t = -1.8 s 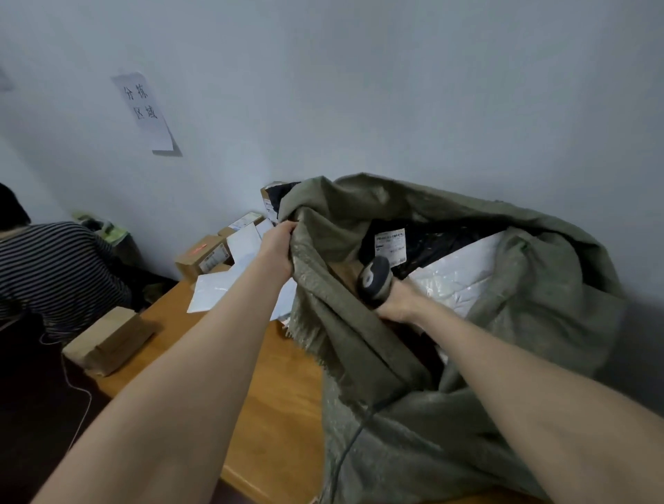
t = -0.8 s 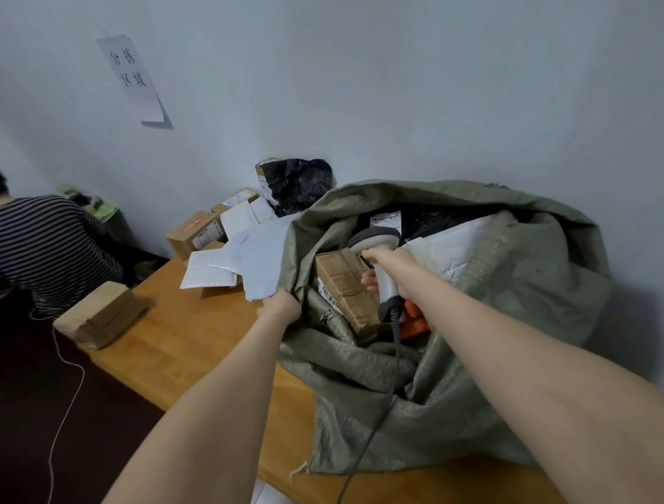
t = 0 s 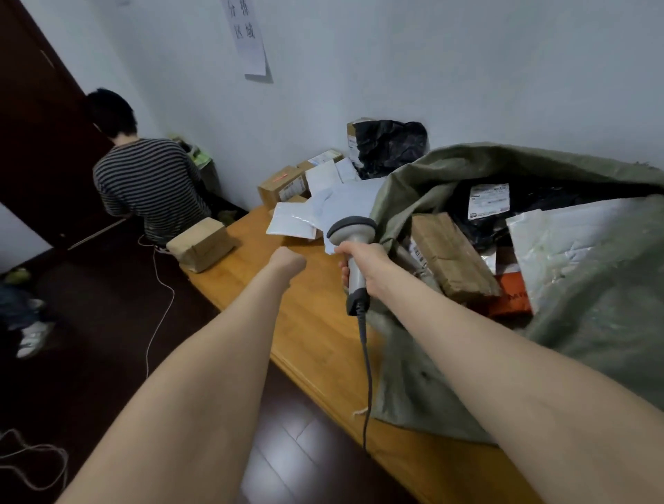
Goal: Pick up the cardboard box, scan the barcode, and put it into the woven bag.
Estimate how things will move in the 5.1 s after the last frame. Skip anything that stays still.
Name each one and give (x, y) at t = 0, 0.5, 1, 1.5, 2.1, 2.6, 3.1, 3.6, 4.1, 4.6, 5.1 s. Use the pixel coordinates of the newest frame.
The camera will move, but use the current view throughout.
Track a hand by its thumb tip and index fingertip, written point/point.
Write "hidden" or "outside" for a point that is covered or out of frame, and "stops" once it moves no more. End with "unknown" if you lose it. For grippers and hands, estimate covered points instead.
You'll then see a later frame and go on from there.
handheld barcode scanner: (355, 258) (274, 288) (246, 262) (245, 233) (235, 227) (286, 176) (327, 184) (333, 189) (345, 203) (346, 212) (310, 178)
taped cardboard box with white label: (200, 244) (200, 244) (200, 244) (200, 244) (213, 248) (260, 183) (304, 188) (308, 186) (319, 199) (314, 203) (294, 163)
left hand: (300, 266)/(292, 263) (233, 294)/(232, 288) (221, 269)/(222, 268) (218, 221)/(224, 223) (222, 214)/(224, 218) (266, 157)/(263, 161) (301, 178)/(298, 174) (300, 176)/(300, 175) (305, 183)/(307, 197) (301, 186)/(302, 197) (281, 163)/(286, 174)
right hand: (335, 254)/(339, 260) (258, 280)/(264, 287) (232, 249)/(238, 260) (235, 224)/(239, 232) (223, 221)/(235, 227) (277, 169)/(285, 170) (317, 171)/(328, 179) (331, 173)/(335, 186) (335, 189)/(346, 204) (338, 193)/(345, 215) (304, 164)/(309, 176)

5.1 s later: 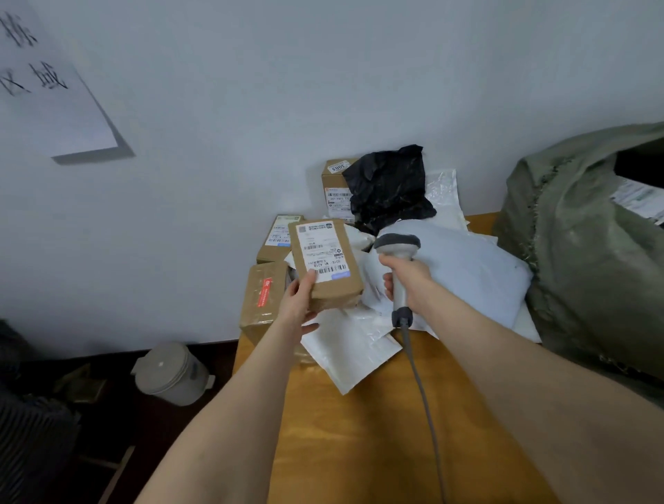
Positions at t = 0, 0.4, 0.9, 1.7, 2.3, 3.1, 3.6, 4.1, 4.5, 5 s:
handheld barcode scanner: (399, 272) (373, 281) (371, 282) (367, 280) (360, 282) (361, 284) (366, 284) (370, 283) (377, 279) (460, 267)
taped cardboard box with white label: (325, 262) (308, 264) (304, 267) (302, 270) (297, 273) (300, 267) (307, 266) (312, 266) (318, 264) (391, 263)
left hand: (317, 272)/(307, 283) (305, 275)/(289, 281) (298, 274)/(281, 282) (295, 278)/(279, 284) (292, 281)/(275, 287) (292, 277)/(283, 281) (299, 276)/(295, 277) (304, 276)/(300, 276) (308, 272)/(305, 277) (368, 269)/(366, 278)
right hand: (376, 258)/(383, 270) (350, 271)/(358, 280) (346, 277)/(355, 283) (340, 275)/(349, 283) (335, 280)/(345, 285) (334, 277)/(342, 284) (342, 277)/(350, 285) (347, 278)/(355, 284) (351, 268)/(356, 278) (436, 252)/(440, 263)

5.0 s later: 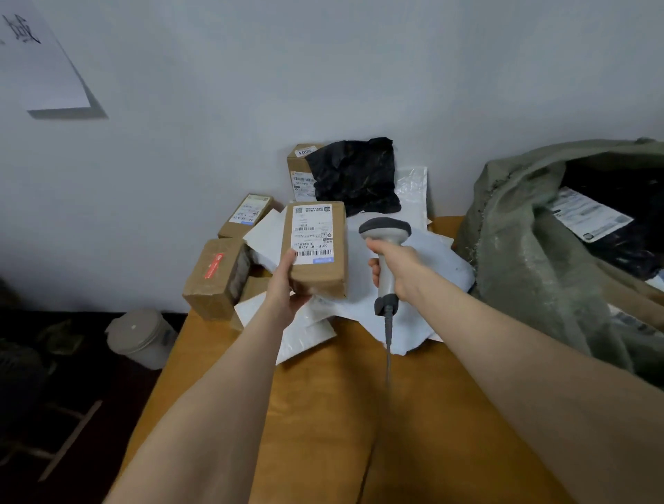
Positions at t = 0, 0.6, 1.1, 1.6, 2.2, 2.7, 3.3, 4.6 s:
green woven bag: (565, 265) (565, 265) (565, 265) (565, 265) (565, 265) (565, 265) (543, 325) (545, 332)
handheld barcode scanner: (386, 260) (464, 267) (627, 239) outside outside outside outside outside
taped cardboard box with white label: (315, 247) (374, 263) (480, 224) outside (647, 219) (651, 259) outside hidden
left hand: (298, 252)/(300, 261) (368, 274)/(362, 283) (505, 261)/(483, 259) outside outside outside outside outside
right hand: (363, 243)/(368, 254) (440, 246)/(439, 262) (611, 212)/(592, 237) outside outside outside outside outside

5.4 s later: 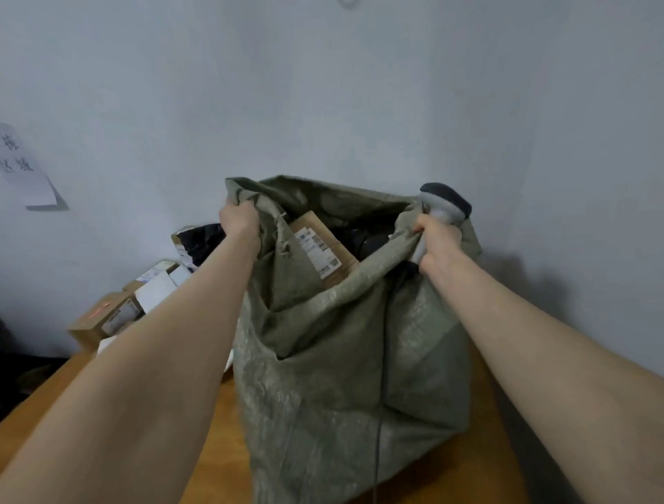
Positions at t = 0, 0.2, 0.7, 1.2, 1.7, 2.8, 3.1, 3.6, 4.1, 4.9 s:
green woven bag: (353, 343) (354, 347) (357, 366) (360, 377) (362, 379) (353, 378) (355, 361) (357, 344) (362, 357) (360, 364)
handheld barcode scanner: (437, 216) (456, 207) (431, 265) (434, 278) (419, 253) (397, 287) (384, 236) (365, 218) (358, 225) (350, 256)
left hand: (249, 204)/(247, 206) (246, 221)/(250, 221) (312, 275)/(288, 253) (298, 316)/(280, 305) (305, 310)/(294, 295) (273, 299)/(267, 297) (293, 258)/(293, 256) (284, 222)/(281, 202) (285, 237)/(279, 221) (259, 274)/(265, 272)
right hand: (409, 231)/(421, 229) (431, 223)/(434, 209) (412, 267)/(423, 270) (419, 282)/(433, 283) (401, 258)/(404, 258) (382, 288)/(393, 283) (370, 237)/(376, 234) (352, 218)/(354, 218) (344, 225)/(355, 225) (326, 255)/(335, 264)

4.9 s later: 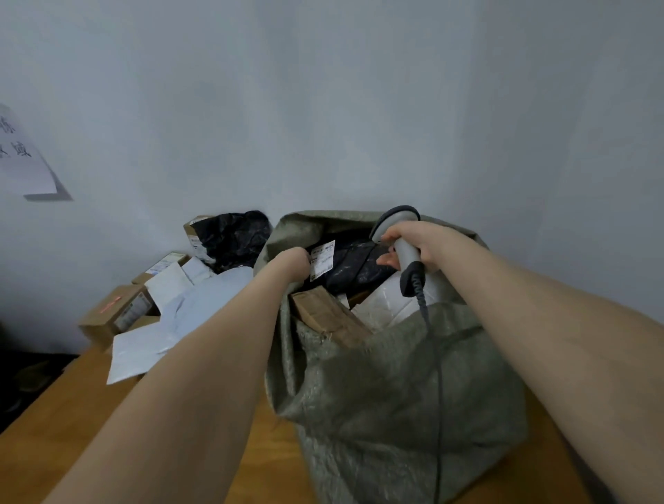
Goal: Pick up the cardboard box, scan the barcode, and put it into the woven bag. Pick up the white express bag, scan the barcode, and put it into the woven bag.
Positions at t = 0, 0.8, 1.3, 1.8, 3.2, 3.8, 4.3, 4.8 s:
green woven bag: (389, 358) (384, 371) (410, 336) stops
handheld barcode scanner: (404, 245) (411, 299) (302, 297) (190, 345) (235, 313) (225, 288) (205, 304) (195, 316)
large bluish-white express bag: (205, 302) (205, 302) (205, 302) (205, 302) (217, 315) (170, 250) (177, 320) (171, 321)
left hand: (300, 265)/(302, 263) (298, 318)/(296, 309) (224, 316)/(225, 320) (123, 355)/(130, 358) (201, 282)/(196, 281) (148, 251)/(156, 250) (146, 312)/(150, 305) (153, 316)/(153, 324)
right hand: (378, 244)/(385, 253) (389, 296)/(398, 303) (281, 291)/(282, 299) (169, 341)/(183, 344) (223, 308)/(237, 313) (216, 284)/(222, 284) (195, 303)/(203, 303) (182, 315)/(194, 315)

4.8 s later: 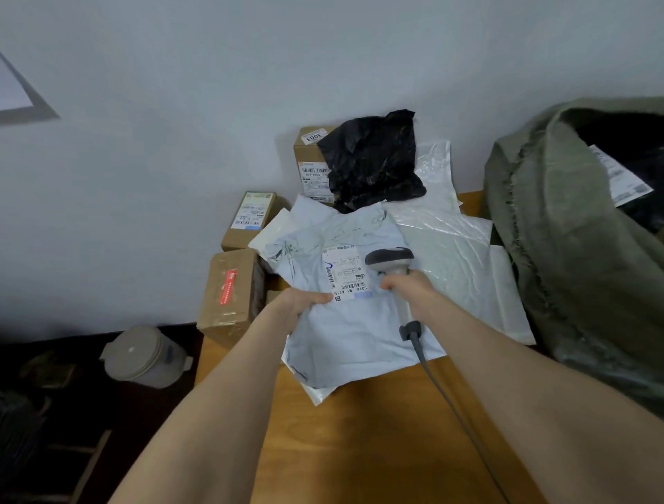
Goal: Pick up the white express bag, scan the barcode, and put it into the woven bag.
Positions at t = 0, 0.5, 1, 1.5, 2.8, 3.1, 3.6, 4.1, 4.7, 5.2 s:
handheld barcode scanner: (397, 285) (383, 293) (387, 308) (385, 308) (546, 267) outside outside outside outside outside
large bluish-white express bag: (348, 296) (316, 296) (315, 301) (311, 305) (462, 349) (618, 408) outside outside stops
left hand: (339, 297)/(320, 304) (298, 302)/(286, 303) (295, 310)/(277, 311) (294, 311)/(274, 314) (415, 369)/(377, 369) (543, 431)/(487, 420) outside outside outside outside
right hand: (382, 287)/(386, 283) (364, 292)/(367, 294) (367, 307)/(369, 309) (365, 308)/(368, 309) (522, 268)/(535, 276) outside outside outside outside outside

